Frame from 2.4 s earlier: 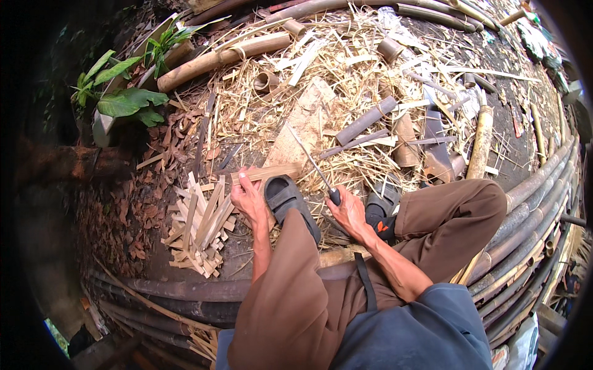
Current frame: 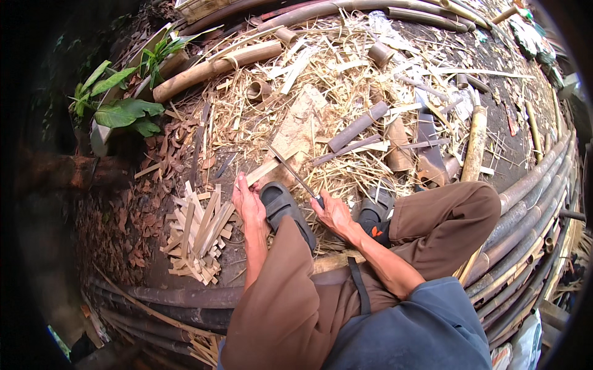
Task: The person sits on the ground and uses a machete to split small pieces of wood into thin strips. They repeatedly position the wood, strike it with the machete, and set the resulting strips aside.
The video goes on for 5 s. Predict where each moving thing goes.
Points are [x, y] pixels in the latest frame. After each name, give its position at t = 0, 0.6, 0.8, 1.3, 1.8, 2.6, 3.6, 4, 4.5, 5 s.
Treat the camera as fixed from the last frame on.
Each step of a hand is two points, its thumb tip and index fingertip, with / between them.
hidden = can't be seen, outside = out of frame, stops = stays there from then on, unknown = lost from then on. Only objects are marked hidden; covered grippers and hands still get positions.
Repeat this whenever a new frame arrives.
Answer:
machete with black handle: [298, 177] [309, 160] [311, 174] [299, 158] [304, 162] [309, 171] [309, 171] [309, 171] [314, 163] [294, 142]
flat pale bamboo strip: [271, 166] [285, 150] [281, 152] [272, 179] [284, 190] [294, 194] [201, 225] [196, 236] hidden hidden
dark-skinned bamboo piece: [358, 127] [358, 127] [358, 127] [358, 127] [358, 127] [358, 127] [363, 121] [286, 164] [256, 159] [279, 162]
left hand: [240, 176]/[244, 173] [258, 154]/[269, 164] [257, 155]/[269, 165] [248, 164]/[255, 164] [289, 177]/[261, 147] [273, 173]/[269, 161] [202, 241]/[193, 247] [280, 143]/[283, 131] [261, 148]/[258, 143] [288, 157]/[283, 150]
right hand: [312, 200]/[324, 200] [319, 183]/[326, 188] [316, 191]/[325, 193] [304, 181]/[310, 177] [310, 189]/[316, 195] [308, 196]/[312, 203] [358, 123]/[363, 127] [306, 175]/[304, 171] [331, 194]/[336, 179] [317, 177]/[320, 174]

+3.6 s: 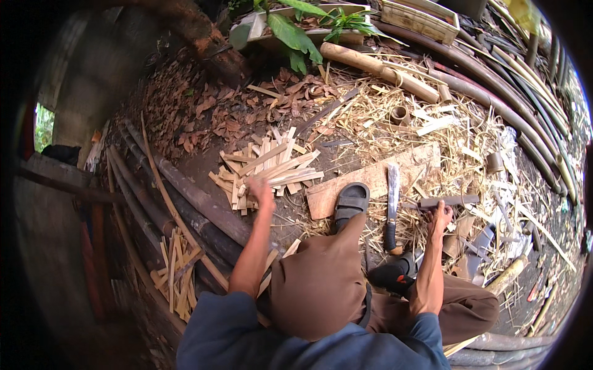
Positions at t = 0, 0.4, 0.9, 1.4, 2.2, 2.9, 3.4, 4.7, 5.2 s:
machete with black handle: [392, 205] [392, 205] [395, 200] [410, 174] [405, 168] [403, 169] [387, 192] [436, 175] [447, 186]
dark-skinned bamboo piece: [448, 201] [393, 183] [381, 162] [391, 178] [397, 176] [408, 173] [407, 172] [351, 193] [369, 193]
left hand: [264, 178]/[251, 176] [405, 166]/[406, 161] [386, 158]/[384, 153] [393, 180]/[392, 173] [399, 180]/[399, 175] [398, 173]/[401, 166] [401, 161]/[395, 157] [329, 195]/[334, 203] [339, 186]/[348, 176]
right hand: [443, 199]/[444, 205] [397, 202]/[396, 198] [387, 231]/[398, 224] [407, 208]/[406, 209] [400, 204]/[404, 204] [396, 202]/[397, 204] [383, 225]/[384, 227] [432, 197]/[440, 190] [439, 195]/[444, 192]

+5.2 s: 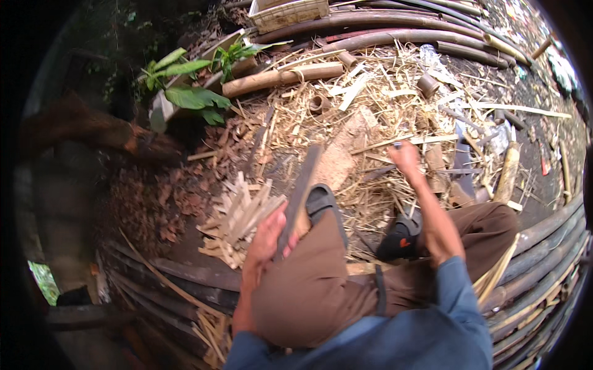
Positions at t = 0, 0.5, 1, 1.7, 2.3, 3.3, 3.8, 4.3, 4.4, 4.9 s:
machete with black handle: [389, 137] [323, 155] [296, 178] [295, 179] [353, 114] [361, 168] [344, 187] [312, 172] [312, 174] [342, 185]
dark-skinned bamboo piece: [298, 199] [306, 192] [293, 168] [298, 187] [298, 188] [308, 162] [308, 168] [314, 174] stops
left hand: [279, 207]/[287, 193] [275, 189]/[291, 182] [300, 191]/[300, 187] [292, 187]/[303, 195] [294, 195]/[293, 182] [298, 164]/[291, 158] [285, 160]/[293, 161] [292, 170]/[301, 177] [291, 170]/[299, 178] [295, 173]/[303, 177]
right hand: [387, 150]/[390, 144] [337, 179]/[343, 181] [334, 195]/[339, 187] [334, 187]/[337, 179] [357, 150]/[358, 152] [368, 204]/[375, 194] [352, 214]/[357, 205] [330, 204]/[332, 199] [330, 202]/[332, 196] [351, 204]/[355, 207]

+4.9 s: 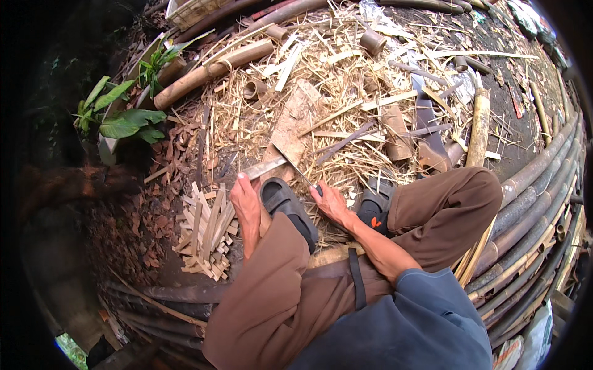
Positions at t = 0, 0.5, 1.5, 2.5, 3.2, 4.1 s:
machete with black handle: [296, 169] [262, 179] [290, 172] [305, 163] [269, 174] [294, 177]
left hand: [240, 174]/[251, 173] [240, 174]/[247, 178] [236, 170]/[249, 171] [257, 160]/[250, 151] [238, 173]/[246, 175] [239, 173]/[252, 171]
right hand: [310, 188]/[316, 190] [288, 200]/[290, 194] [303, 193]/[310, 191] [319, 186]/[324, 192] [294, 201]/[300, 195] [311, 198]/[316, 195]

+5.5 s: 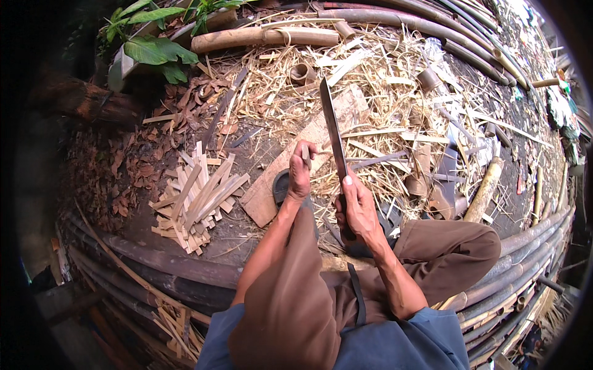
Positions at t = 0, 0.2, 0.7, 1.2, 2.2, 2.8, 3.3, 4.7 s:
machete with black handle: [335, 143] [334, 139] [329, 145] [329, 146] [322, 138] [317, 172] [337, 144] [330, 145]
dark-skinned bamboo piece: [306, 154] [319, 162] [323, 164] [323, 164] [321, 165] [292, 165] [299, 158] [321, 161]
left hand: [295, 156]/[313, 148] [308, 152]/[322, 161] [313, 155]/[325, 159] [316, 153]/[324, 158] [317, 158]/[327, 158] [268, 159]/[277, 167] [311, 153]/[305, 138] [330, 165]/[330, 148]
right hand: [346, 178]/[339, 165] [346, 176]/[334, 177] [342, 175]/[333, 191] [340, 177]/[328, 169] [334, 192]/[332, 174] [327, 195]/[327, 205] [340, 186]/[343, 163] [342, 176]/[329, 183]

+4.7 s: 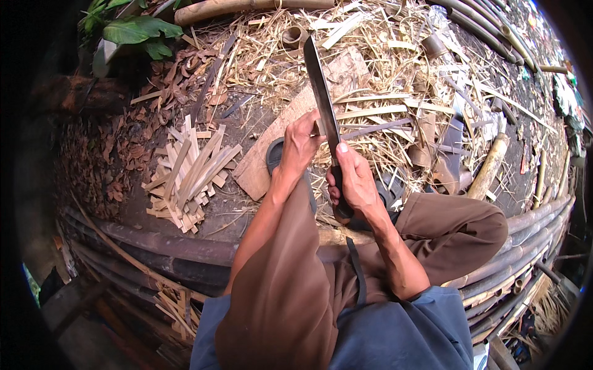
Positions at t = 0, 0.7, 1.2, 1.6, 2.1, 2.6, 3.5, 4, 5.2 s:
machete with black handle: [326, 111] [315, 95] [308, 95] [319, 83] [312, 112] [321, 106] [305, 125] [305, 145] [291, 143]
dark-skinned bamboo piece: [317, 129] [315, 123] [311, 122] [320, 112] [323, 112] [341, 95] [320, 105] [305, 106] [290, 129]
thin bamboo slat: hidden hidden hidden hidden hidden hidden hidden [298, 125] [276, 107]
left hand: [327, 132]/[326, 114] [329, 119]/[322, 120] [320, 125]/[315, 116] [290, 145]/[279, 126] [330, 123]/[326, 96] [350, 101]/[343, 90] [333, 99]/[326, 93] [302, 79]/[295, 81] [265, 125]/[273, 128]
right hand: [339, 145]/[325, 153] [328, 152]/[326, 130] [325, 146]/[323, 121] [337, 145]/[344, 120] [318, 154]/[325, 129] [333, 141]/[338, 137] [318, 150]/[323, 142] [323, 170]/[327, 165] [311, 179]/[314, 181]

